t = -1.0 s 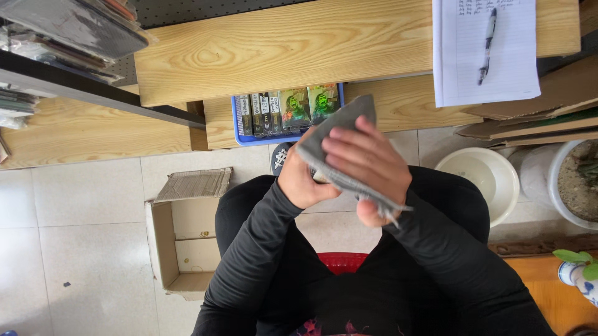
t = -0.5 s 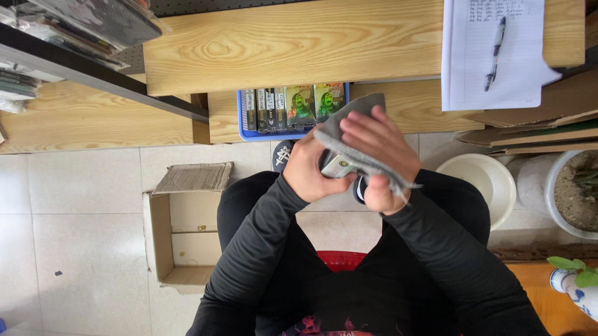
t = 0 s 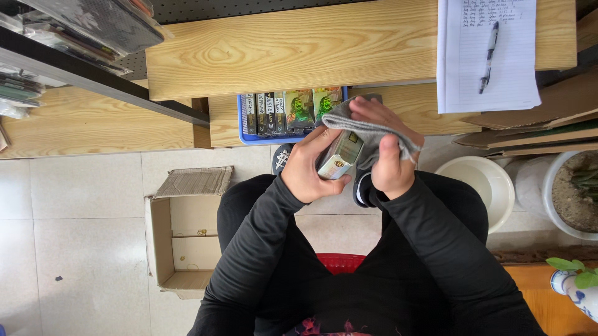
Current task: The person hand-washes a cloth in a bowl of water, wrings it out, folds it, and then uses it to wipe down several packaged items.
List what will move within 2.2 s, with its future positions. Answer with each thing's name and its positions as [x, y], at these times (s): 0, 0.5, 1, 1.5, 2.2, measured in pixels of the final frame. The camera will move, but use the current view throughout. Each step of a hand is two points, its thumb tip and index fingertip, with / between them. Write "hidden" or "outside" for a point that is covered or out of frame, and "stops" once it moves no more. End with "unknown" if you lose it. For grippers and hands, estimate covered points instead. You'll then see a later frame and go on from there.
folded gray cloth: [371, 131] [387, 126] [361, 136] [372, 128] [373, 122]
small green packaged box: [340, 155] [346, 144] [338, 158] [340, 150] [338, 143]
right hand: [391, 140]/[354, 114] [413, 136]/[364, 103] [384, 166]/[345, 127] [395, 127]/[361, 109] [387, 114]/[371, 105]

